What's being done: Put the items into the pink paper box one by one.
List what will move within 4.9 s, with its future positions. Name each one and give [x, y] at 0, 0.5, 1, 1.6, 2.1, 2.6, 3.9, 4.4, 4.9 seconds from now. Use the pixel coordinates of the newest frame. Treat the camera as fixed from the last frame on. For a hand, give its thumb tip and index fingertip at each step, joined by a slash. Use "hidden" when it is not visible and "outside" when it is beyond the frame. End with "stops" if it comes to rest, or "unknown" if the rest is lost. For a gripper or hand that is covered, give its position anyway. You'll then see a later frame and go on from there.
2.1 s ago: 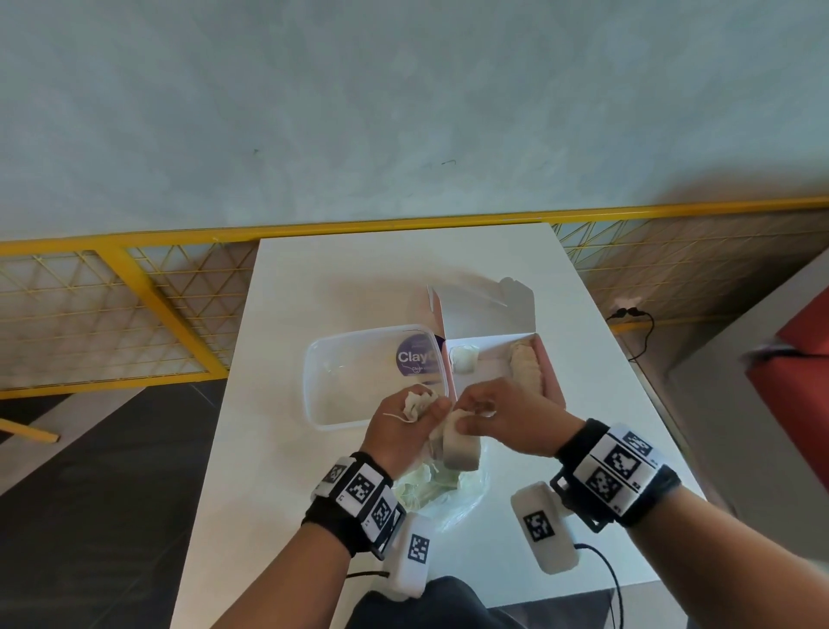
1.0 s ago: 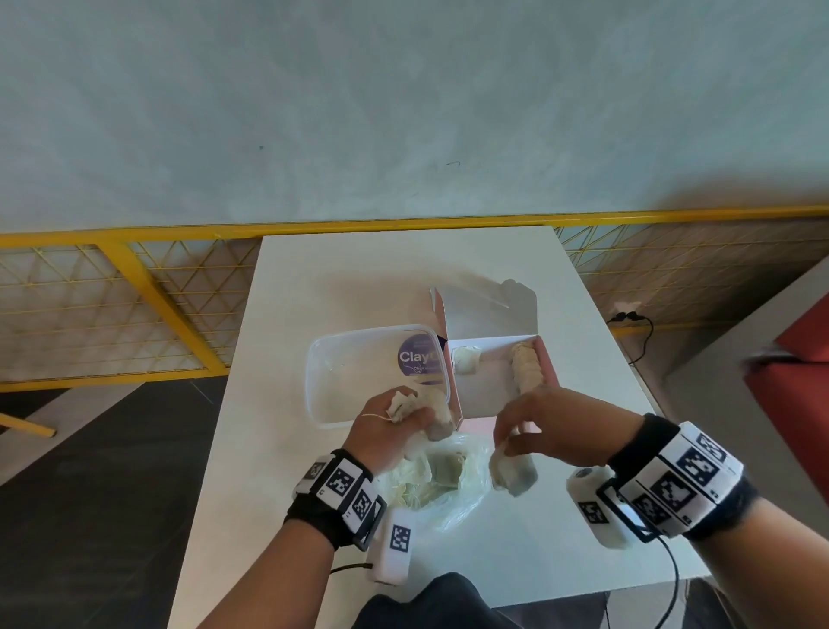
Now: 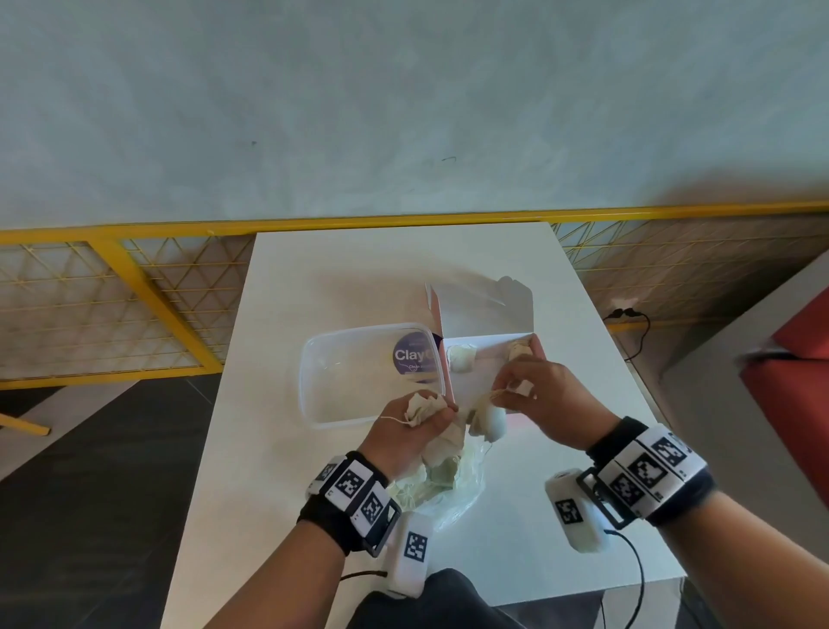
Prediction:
bunch of white tea bags: [431, 421] [430, 420] [451, 415] [462, 415] [461, 412] [455, 399] [439, 411] [425, 421] [456, 440]
white tea bag: [488, 420] [530, 375] [539, 395] stops
white tea bag: hidden hidden hidden hidden hidden hidden [498, 414] [481, 392] [505, 413]
left hand: [453, 412]/[454, 412] [446, 417]/[445, 417] [455, 417]/[459, 392] [465, 417]/[465, 392] [465, 415]/[463, 394] [470, 392]/[464, 394] [461, 405]/[452, 420] [432, 388]/[442, 402] [466, 425]/[469, 431]
right hand: [492, 401]/[498, 400] [538, 363]/[539, 362] [537, 384]/[540, 383] [539, 388]/[531, 377] [535, 391]/[532, 386] [527, 374]/[523, 364] [487, 398]/[484, 390] [489, 380]/[498, 397] [482, 403]/[482, 397]

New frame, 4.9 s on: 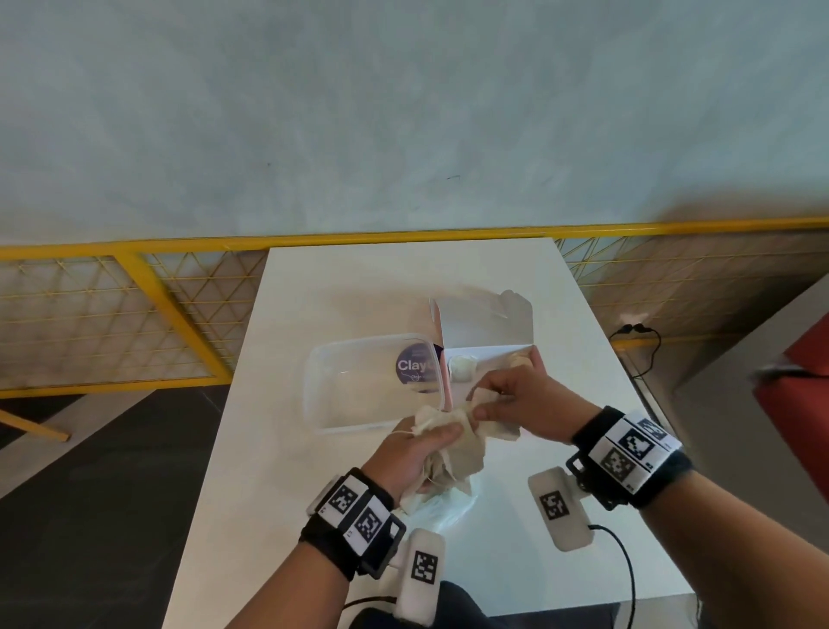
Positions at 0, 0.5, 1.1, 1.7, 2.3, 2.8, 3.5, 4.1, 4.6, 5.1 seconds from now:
bunch of white tea bags: [448, 444] [427, 429] [424, 433] [419, 434] [425, 442] [409, 429] [411, 430] [429, 423] [425, 407] [417, 407]
white tea bag: [496, 418] [467, 435] [470, 429] [450, 425] [455, 429] [474, 435] [465, 430] [481, 432] [480, 424] [455, 409]
left hand: [457, 428]/[462, 435] [451, 408]/[451, 425] [440, 418]/[443, 418] [436, 418]/[437, 429] [433, 417]/[440, 435] [413, 416]/[421, 426] [431, 418]/[428, 423] [455, 429]/[452, 424] [427, 393]/[430, 408] [438, 393]/[447, 401]
right hand: [473, 407]/[474, 403] [450, 425]/[445, 413] [458, 416]/[466, 416] [449, 410]/[468, 415] [447, 406]/[455, 404] [473, 421]/[467, 410] [463, 416]/[462, 407] [471, 410]/[470, 406] [477, 409]/[479, 404] [456, 392]/[456, 372]

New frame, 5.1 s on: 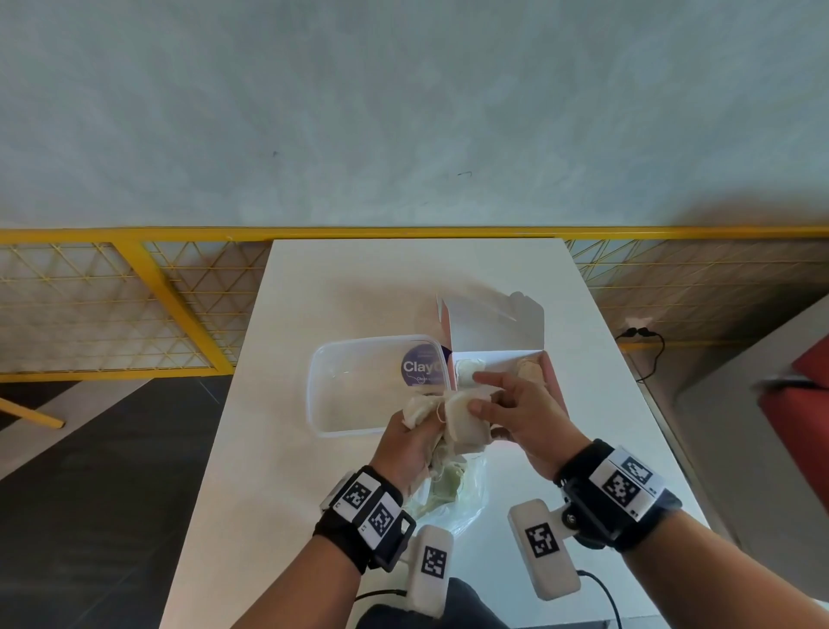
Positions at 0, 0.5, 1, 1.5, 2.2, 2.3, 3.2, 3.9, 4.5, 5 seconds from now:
bunch of white tea bags: [427, 418] [429, 432] [436, 418] [417, 423] [441, 408] [444, 408] [452, 408] [462, 443] stops
white tea bag: [468, 420] [507, 403] [473, 446] [500, 413] [498, 422] [492, 426] [490, 409] [474, 383] [472, 388] [470, 391]
left hand: [451, 404]/[459, 412] [423, 412]/[456, 413] [458, 417]/[467, 413] [432, 413]/[437, 412] [457, 396]/[457, 406] [468, 403]/[467, 409] [473, 414]/[463, 420] [461, 442]/[466, 414] [466, 445]/[466, 414] [467, 446]/[466, 417]
right hand: [469, 403]/[469, 382] [502, 381]/[505, 382] [458, 426]/[457, 415] [503, 398]/[508, 397] [500, 407]/[497, 398] [494, 417]/[495, 410] [485, 400]/[491, 401] [487, 385]/[482, 372] [476, 386]/[481, 381] [479, 382]/[472, 363]

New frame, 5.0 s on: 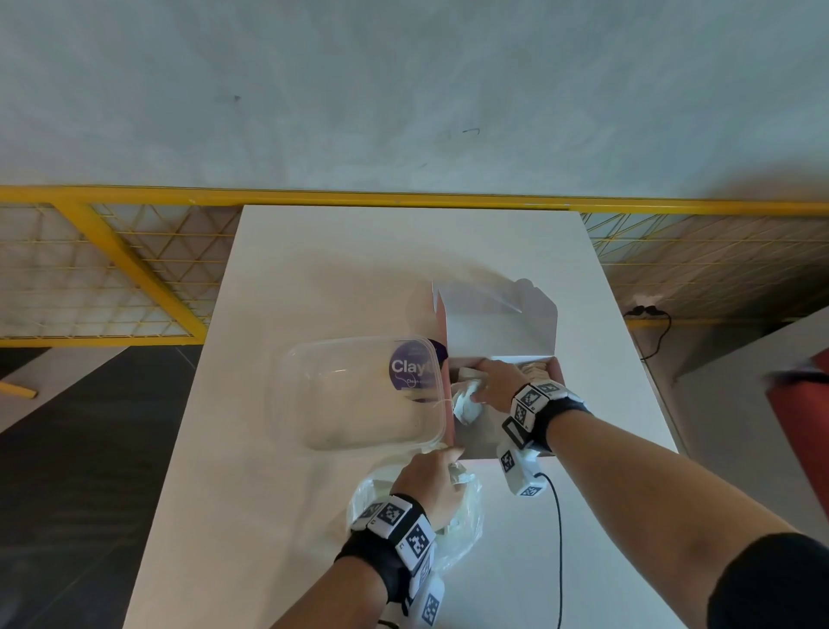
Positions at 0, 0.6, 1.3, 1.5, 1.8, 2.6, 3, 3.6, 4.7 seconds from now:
right hand: [477, 392]/[470, 366] [471, 401]/[482, 389] [479, 394]/[469, 388] [493, 390]/[491, 383] [470, 425]/[474, 402] [466, 406]/[469, 398] [468, 405]/[477, 397] [463, 406]/[472, 390] [475, 414]/[476, 415]

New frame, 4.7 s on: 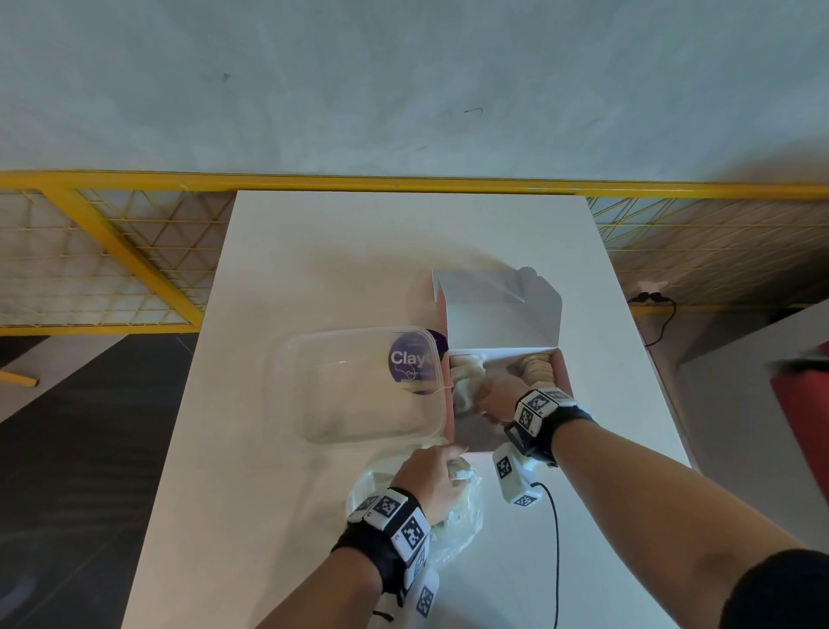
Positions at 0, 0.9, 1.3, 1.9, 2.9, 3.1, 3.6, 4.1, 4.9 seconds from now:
bunch of white tea bags: [459, 469] [457, 460] [419, 500] [418, 545] [394, 536] [386, 545] [412, 568] [429, 524] [406, 498]
white tea bag: hidden hidden hidden [464, 492] [454, 533] [481, 598] [460, 535] [482, 509] [559, 427]
left hand: [461, 471]/[465, 437] [477, 466]/[473, 434] [420, 465]/[439, 487] [426, 507]/[442, 510] [406, 488]/[420, 497] [384, 493]/[417, 493] [438, 522]/[453, 538] [438, 506]/[452, 502] [408, 494]/[412, 497]
right hand: [475, 406]/[477, 408] [475, 401]/[464, 398] [451, 467]/[449, 444] [486, 488]/[486, 493] [475, 531]/[471, 531] [493, 588]/[484, 585] [467, 523]/[461, 523] [486, 497]/[484, 494] [569, 422]/[566, 423]

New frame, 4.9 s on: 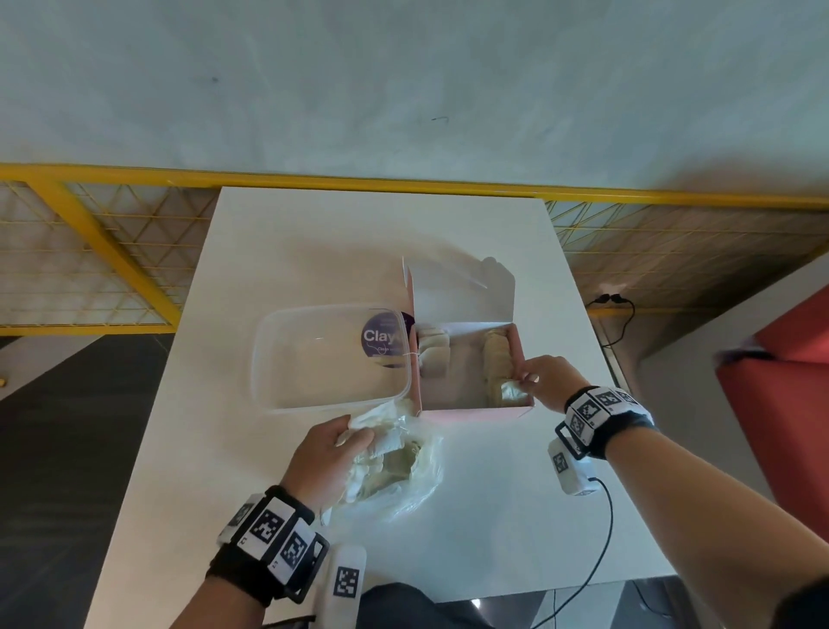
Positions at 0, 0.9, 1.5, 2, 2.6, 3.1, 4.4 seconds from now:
bunch of white tea bags: [370, 436] [390, 445] [382, 446] [383, 466] [351, 449] [354, 432] [394, 420]
white tea bag: hidden [423, 421] [446, 450] [411, 438] [422, 440] [391, 448] [456, 439]
left hand: [372, 430]/[376, 438] [404, 427]/[415, 423] [385, 425]/[395, 422] [405, 450]/[417, 429] [350, 402]/[361, 393] [371, 427]/[368, 401] [416, 429]/[397, 424]
right hand: [520, 382]/[518, 385] [412, 414]/[419, 398] [450, 426]/[443, 426] [418, 415]/[411, 408] [427, 417]/[413, 399] [394, 429]/[380, 417] [456, 412]/[444, 404]

